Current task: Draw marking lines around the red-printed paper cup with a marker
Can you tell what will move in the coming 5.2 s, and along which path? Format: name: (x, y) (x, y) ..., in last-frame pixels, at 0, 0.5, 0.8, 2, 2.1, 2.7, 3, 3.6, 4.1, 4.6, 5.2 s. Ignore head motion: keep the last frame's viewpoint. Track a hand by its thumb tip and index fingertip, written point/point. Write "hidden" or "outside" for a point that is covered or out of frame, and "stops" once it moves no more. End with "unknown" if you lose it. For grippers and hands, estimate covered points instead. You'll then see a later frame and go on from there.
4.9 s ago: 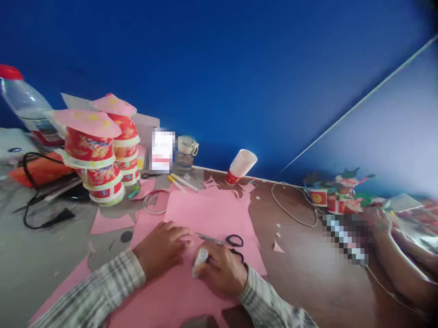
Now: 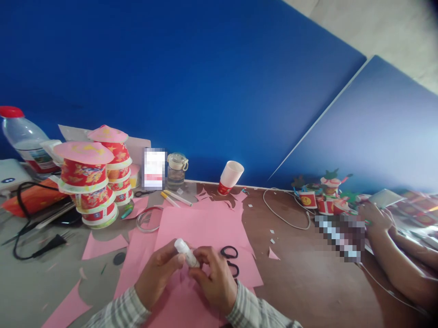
white glue stick: (187, 254) (188, 257) (187, 257) (221, 215) (234, 200) stops
round pink paper cutout: hidden hidden hidden hidden hidden (188, 262) (186, 265) (188, 248) stops
left hand: (184, 258)/(186, 245) (185, 259)/(187, 248) (186, 259)/(187, 257) (189, 266)/(188, 250) (184, 264)/(186, 249) (185, 270)/(182, 260) (185, 262)/(184, 240) (180, 247)/(175, 258) (184, 249)/(183, 250) (190, 258)/(188, 239) (189, 256)/(186, 258)
right hand: (191, 270)/(192, 257) (190, 271)/(194, 249) (192, 278)/(193, 277) (221, 225)/(224, 213) (213, 235)/(211, 228) (204, 250)/(199, 246) (200, 257)/(198, 259) (200, 255)/(203, 262) (203, 252)/(200, 253) (197, 254)/(197, 256) (197, 256)/(196, 257)

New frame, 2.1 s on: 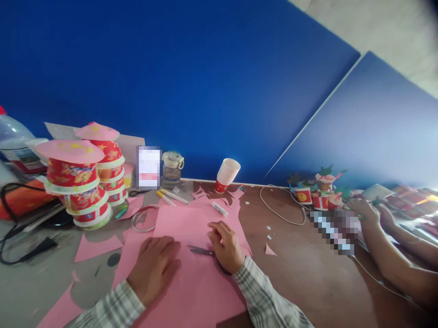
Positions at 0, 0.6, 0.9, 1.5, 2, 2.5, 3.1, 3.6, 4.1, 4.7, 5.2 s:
round pink paper cutout: hidden (184, 260) (182, 264) (184, 246) (182, 247) (185, 250) (184, 249) (188, 245) (188, 251) stops
left hand: (181, 263)/(183, 248) (181, 268)/(178, 258) (181, 261)/(180, 239) (176, 245)/(170, 257) (179, 248)/(179, 248) (186, 256)/(184, 237) (185, 255)/(183, 256) (185, 257)/(180, 261) (183, 260)/(182, 259) (181, 259)/(178, 262) (184, 256)/(182, 260)
right hand: (210, 233)/(207, 226) (200, 248)/(195, 244) (196, 255)/(194, 257) (197, 253)/(199, 259) (199, 250)/(196, 251) (193, 252)/(193, 254) (193, 255)/(192, 255) (193, 252)/(192, 258) (196, 259)/(192, 261) (194, 259)/(193, 260) (192, 253)/(193, 264)

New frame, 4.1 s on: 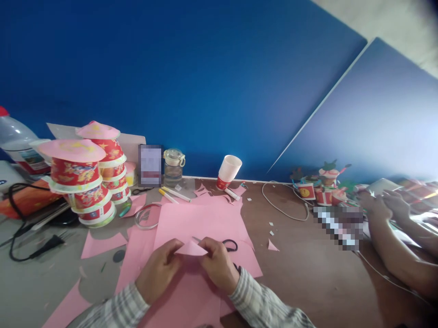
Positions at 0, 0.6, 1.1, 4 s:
right hand: (199, 255)/(195, 257) (197, 255)/(196, 256) (194, 249)/(196, 260) (230, 158)/(229, 153)

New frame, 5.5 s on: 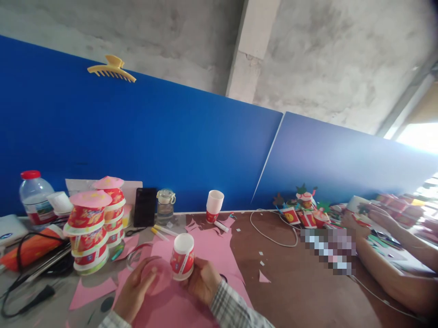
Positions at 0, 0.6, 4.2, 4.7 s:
round pink paper cutout: (157, 274) (158, 278) (147, 276) (147, 276)
red-printed paper cup: (182, 257) (185, 253) (180, 285) (181, 283)
white marker pen: (168, 231) (168, 231) (196, 285) (194, 284)
left hand: (156, 269)/(157, 258) (160, 273)/(157, 255) (180, 293)/(182, 267) (183, 291)/(185, 267)
right hand: (188, 257)/(183, 257) (193, 252)/(188, 252) (196, 300)/(192, 301) (192, 296)/(191, 297)

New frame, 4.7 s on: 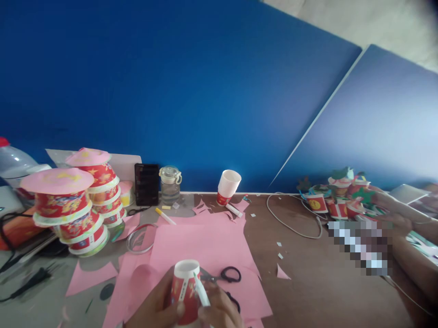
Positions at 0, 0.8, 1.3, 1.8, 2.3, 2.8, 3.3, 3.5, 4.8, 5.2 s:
white marker pen: (203, 294) (201, 298) (201, 298) (201, 300) (200, 303) (202, 302) (200, 305) (199, 306) hidden (210, 307)
right hand: (199, 319)/(198, 314) outside/(197, 319) (203, 326)/(196, 317) outside/(195, 320) outside/(195, 324) outside/(196, 322) outside/(193, 325) outside/(192, 325) unknown

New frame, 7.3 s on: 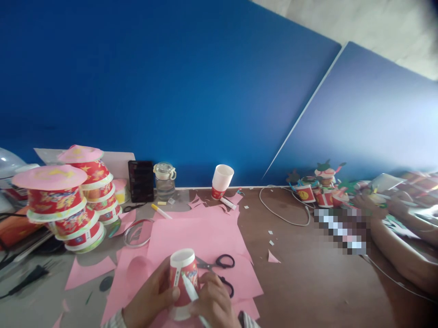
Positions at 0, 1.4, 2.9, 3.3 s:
white marker pen: (194, 297) hidden (216, 291) (207, 296)
left hand: (181, 292)/(184, 254) (180, 294)/(184, 253) (177, 286)/(181, 251) (181, 307)/(185, 257)

